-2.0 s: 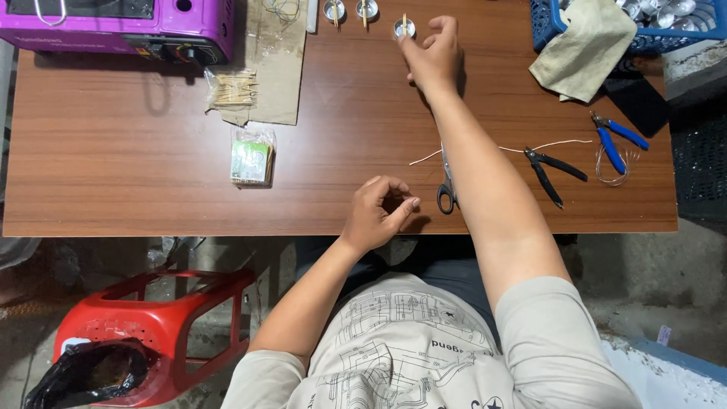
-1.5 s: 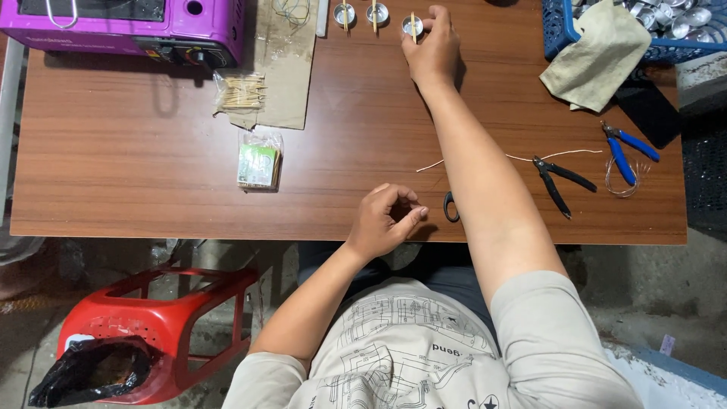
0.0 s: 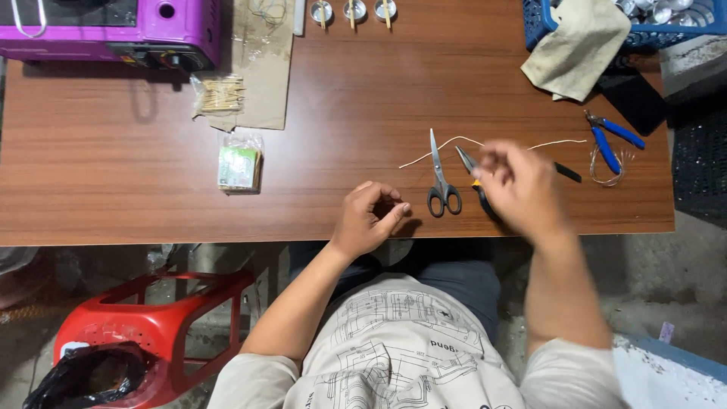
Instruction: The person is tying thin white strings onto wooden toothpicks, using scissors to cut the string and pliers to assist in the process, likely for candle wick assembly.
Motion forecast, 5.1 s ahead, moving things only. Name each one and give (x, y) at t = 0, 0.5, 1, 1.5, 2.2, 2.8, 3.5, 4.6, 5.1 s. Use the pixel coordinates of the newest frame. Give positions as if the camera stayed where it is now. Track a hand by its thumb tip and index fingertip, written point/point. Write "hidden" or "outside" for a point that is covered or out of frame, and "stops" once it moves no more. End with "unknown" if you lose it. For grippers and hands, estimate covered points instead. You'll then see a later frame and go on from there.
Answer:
black-handled scissors: (440, 180) (440, 180) (440, 180) (450, 180) (465, 183) stops
clear plastic toothpick bag: (217, 93) (217, 93) (217, 93) (217, 93) (217, 93) (233, 97) (240, 93) (304, 132) (305, 132)
bunch of wooden toothpicks: (223, 93) (223, 93) (223, 93) (223, 93) (223, 93) (232, 98) (242, 94) hidden (340, 139)
left hand: (406, 206)/(397, 199) (404, 194)/(403, 174) (405, 182)/(404, 184) (395, 175)/(393, 175) (295, 117)/(294, 105) (235, 108)/(227, 82) (221, 99)/(230, 98) (278, 139)/(291, 112) (273, 133)/(282, 116)
right hand: (480, 172)/(481, 153) (435, 203)/(442, 184) stops

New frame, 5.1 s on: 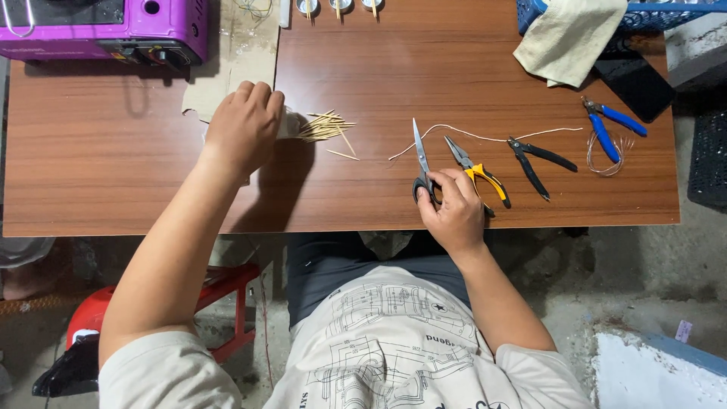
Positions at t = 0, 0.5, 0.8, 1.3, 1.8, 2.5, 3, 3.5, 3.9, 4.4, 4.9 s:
clear plastic toothpick bag: (290, 123) (231, 89) (216, 99) stops
toothpick wick holder: hidden hidden hidden hidden hidden (382, 191) (378, 189) (367, 179) stops
long white string: (486, 139) (486, 139) (486, 139) (486, 139) (486, 139) (486, 139) (486, 139) (486, 139) (486, 139) (464, 132) (471, 132)
left hand: (262, 125)/(269, 108) (249, 98)/(210, 81) (267, 119)/(270, 93) (305, 135)/(301, 137) (315, 141)/(316, 132) (380, 197)/(384, 190) (379, 194)/(382, 190) (367, 186)/(371, 181) (362, 184)/(365, 177) (362, 184)/(365, 179) (363, 187)/(366, 184)
right hand: (422, 189)/(429, 175) (422, 188)/(429, 176) (423, 188)/(430, 175) (422, 189)/(428, 176) (423, 187)/(428, 176) (386, 194)/(384, 182) (383, 190)/(379, 188) (396, 169)/(392, 162) (392, 155)/(388, 154) (532, 99)/(529, 91) (567, 121)/(577, 109)

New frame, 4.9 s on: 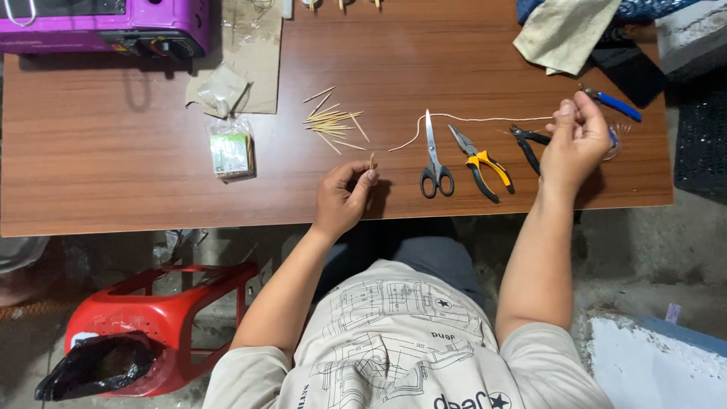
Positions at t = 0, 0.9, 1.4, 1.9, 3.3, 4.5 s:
toothpick wick holder: (371, 161) (398, 105) (402, 125) (418, 123) stops
long white string: (471, 119) (484, 121) (490, 114) (488, 111) (488, 117) (488, 118)
left hand: (372, 173)/(374, 170) (396, 117)/(400, 113) (399, 135)/(403, 129) (410, 136)/(416, 133) stops
right hand: (569, 103)/(578, 92) (407, 143)/(412, 147) (435, 110)/(431, 115) (435, 105)/(429, 108) (429, 112)/(421, 111) (429, 112)/(423, 112)

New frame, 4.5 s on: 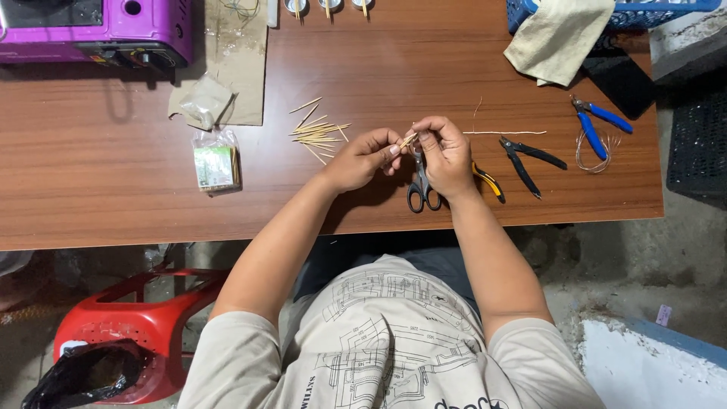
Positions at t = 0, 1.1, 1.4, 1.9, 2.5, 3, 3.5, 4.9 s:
toothpick wick holder: (408, 140) (399, 143) (400, 140) (399, 132) (398, 132) (403, 137) (402, 139) (390, 128)
long white string: (477, 132) (475, 135) (475, 134) (474, 134) (474, 134) (473, 134) (473, 135) (462, 137)
left hand: (400, 148)/(404, 152) (398, 144)/(403, 146) (395, 143)/(402, 143) (393, 137)/(398, 138) (392, 136)/(399, 137) (397, 141)/(403, 146) (397, 142)/(403, 146) (384, 133)/(392, 138)
right hand: (417, 128)/(412, 128) (409, 137)/(401, 134) (411, 137)/(404, 137) (407, 136)/(402, 143) (404, 142)/(399, 142) (409, 135)/(402, 133) (410, 139)/(404, 137) (425, 210)/(434, 189)

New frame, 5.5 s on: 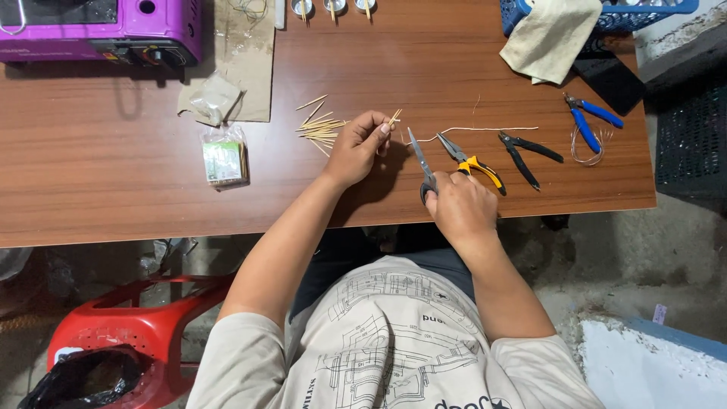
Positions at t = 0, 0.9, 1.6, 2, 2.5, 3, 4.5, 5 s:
toothpick wick holder: (393, 119) (388, 116) (392, 122) (394, 122) (394, 123) (394, 122) (413, 139) (412, 142)
left hand: (386, 124)/(393, 129) (385, 126)/(390, 128) (387, 129)/(390, 134) (388, 130)/(391, 135) (389, 129)/(392, 134) (388, 131)/(391, 134) (395, 139)/(400, 141) (397, 143)/(401, 142)
right hand: (430, 197)/(439, 181) (431, 201)/(421, 182) (421, 198)/(403, 189) (419, 193)/(405, 184) (421, 194)/(405, 185) (423, 192)/(407, 185) (412, 144)/(415, 128) (415, 139)/(413, 139)

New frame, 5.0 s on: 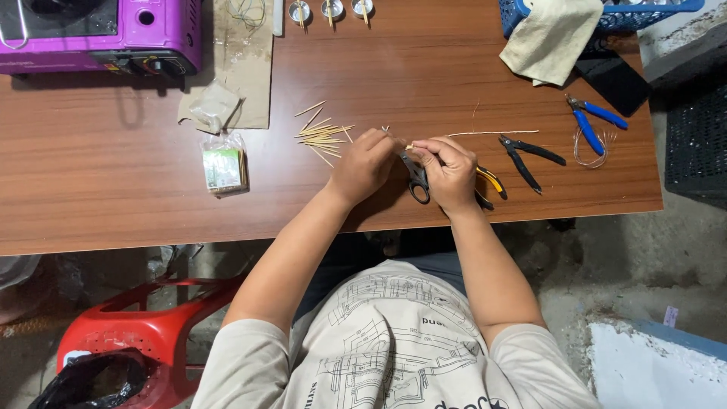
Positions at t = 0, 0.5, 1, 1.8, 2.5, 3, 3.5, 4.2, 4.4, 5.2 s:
right hand: (413, 145)/(411, 144) (412, 147)/(411, 149) (407, 157)/(419, 128) (405, 151)/(410, 146) (413, 150)/(414, 153) (415, 151)/(416, 154) (412, 154)/(420, 154) (423, 146)/(417, 145) (419, 148)/(414, 151) (417, 149)/(415, 152)

